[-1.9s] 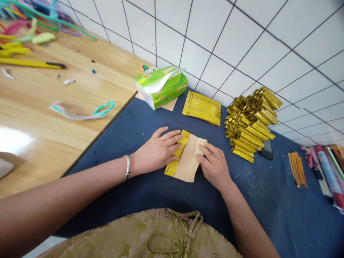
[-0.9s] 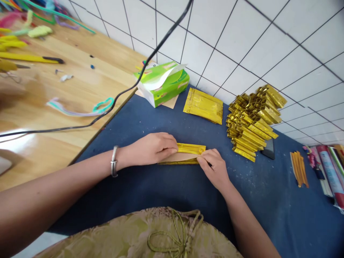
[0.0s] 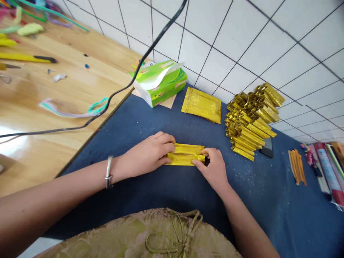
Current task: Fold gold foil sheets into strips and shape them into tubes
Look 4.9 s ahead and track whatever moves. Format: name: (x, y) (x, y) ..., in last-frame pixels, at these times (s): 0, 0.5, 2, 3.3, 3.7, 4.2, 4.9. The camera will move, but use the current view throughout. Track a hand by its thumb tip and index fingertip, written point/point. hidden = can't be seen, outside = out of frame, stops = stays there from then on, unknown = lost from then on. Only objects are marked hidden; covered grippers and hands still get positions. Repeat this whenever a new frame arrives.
left hand: (171, 157)/(172, 154) (175, 167)/(171, 159) (176, 180)/(187, 154) (178, 179)/(189, 160) (178, 177)/(189, 162) (178, 176)/(189, 161) (174, 182)/(185, 172)
right hand: (195, 160)/(202, 154) (198, 154)/(198, 147) (181, 177)/(189, 149) (183, 173)/(188, 147) (183, 174)/(188, 147) (185, 151)/(181, 137) (175, 135)/(172, 122)

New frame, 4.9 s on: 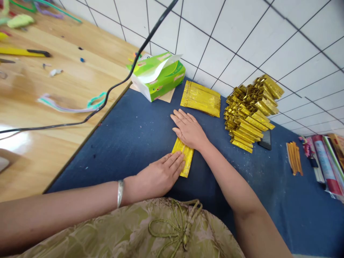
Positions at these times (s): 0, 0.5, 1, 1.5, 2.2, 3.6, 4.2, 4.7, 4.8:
gold foil sheet with tan paper backing: (184, 152) (184, 150) (184, 150) (184, 147) (184, 144) stops
left hand: (175, 174)/(186, 164) (184, 170)/(192, 160) (186, 172)/(193, 161) (186, 175)/(191, 162) (175, 157)/(185, 155) (179, 159)/(185, 145) (179, 160)/(184, 142) (178, 160)/(184, 145) (178, 160)/(185, 147)
right hand: (175, 129)/(171, 116) (175, 129)/(172, 116) (176, 129)/(172, 116) (175, 124)/(173, 113) (189, 154)/(185, 142) (183, 161)/(185, 141) (183, 161)/(187, 136) stops

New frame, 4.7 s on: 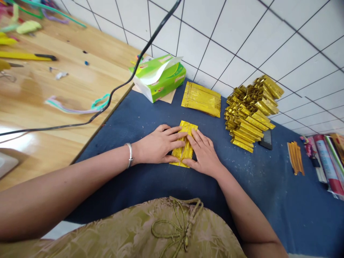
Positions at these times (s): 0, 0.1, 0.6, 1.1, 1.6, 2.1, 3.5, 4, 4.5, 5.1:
gold foil sheet with tan paper backing: (184, 144) (184, 144) (184, 144) (184, 144) (184, 144) (184, 143) (186, 140) (185, 140) (185, 140) (188, 150)
left hand: (179, 160)/(185, 145) (179, 160)/(186, 146) (178, 160)/(187, 147) (176, 152)/(187, 146) (176, 154)/(186, 147) (176, 155)/(179, 155) (176, 153)/(173, 153) (175, 151)/(175, 152) (177, 164)/(181, 162) (176, 156)/(177, 154)
right hand: (183, 161)/(188, 135) (183, 161)/(188, 135) (192, 159)/(189, 140) (195, 160)/(187, 155) (190, 164)/(189, 161) (190, 164)/(186, 160) (189, 156)/(191, 158) (191, 155)/(193, 153) (192, 155)/(191, 153) (193, 159)/(192, 155)

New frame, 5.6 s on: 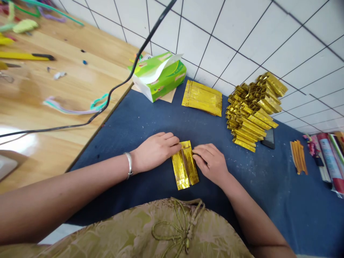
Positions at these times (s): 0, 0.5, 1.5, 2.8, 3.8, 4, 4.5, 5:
gold foil sheet with tan paper backing: (185, 165) (186, 164) (187, 155) (186, 153) (183, 145) (183, 145) (182, 144) (183, 141)
left hand: (175, 150)/(181, 147) (170, 156)/(180, 152) (172, 154)/(185, 148) (174, 151)/(187, 139) (174, 150)/(185, 140) (174, 151)/(184, 141) (175, 159)/(174, 160) (175, 152)/(173, 154)
right hand: (194, 159)/(191, 154) (193, 158)/(186, 147) (192, 159)/(189, 143) (189, 155)/(190, 138) (195, 159)/(187, 154) (192, 163)/(185, 155) (191, 163)/(186, 158) (192, 154)/(190, 157)

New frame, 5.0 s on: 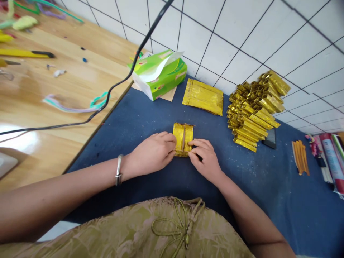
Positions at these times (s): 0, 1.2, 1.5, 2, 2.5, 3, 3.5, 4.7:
gold foil sheet with tan paper backing: (183, 140) (181, 139) (177, 134) (178, 139) (179, 140) stops
left hand: (175, 151)/(173, 153) (174, 163)/(177, 162) (178, 160)/(186, 155) (165, 132)/(169, 130) (164, 140)/(171, 136) (169, 144)/(175, 139) (169, 144)/(177, 138) (169, 145)/(179, 137)
right hand: (192, 153)/(190, 156) (194, 150)/(194, 150) (197, 153)/(192, 150) (193, 153)/(191, 148) (191, 156)/(190, 148) (197, 152)/(196, 145) (197, 153)/(195, 146) (197, 154)/(193, 143)

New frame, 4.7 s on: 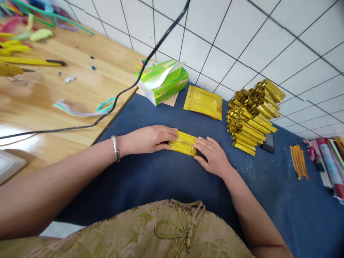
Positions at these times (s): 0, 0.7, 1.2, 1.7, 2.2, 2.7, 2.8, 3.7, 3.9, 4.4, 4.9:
left hand: (170, 148)/(180, 140) (170, 148)/(180, 141) (169, 148)/(177, 144) (170, 148)/(174, 147) unknown
right hand: (197, 157)/(193, 146) (198, 154)/(193, 148) (197, 156)/(193, 149) (197, 157)/(192, 149) (196, 159)/(192, 149) (196, 158)/(194, 151) (196, 158)/(194, 153) (198, 154)/(194, 155) (198, 152)/(195, 154) stops

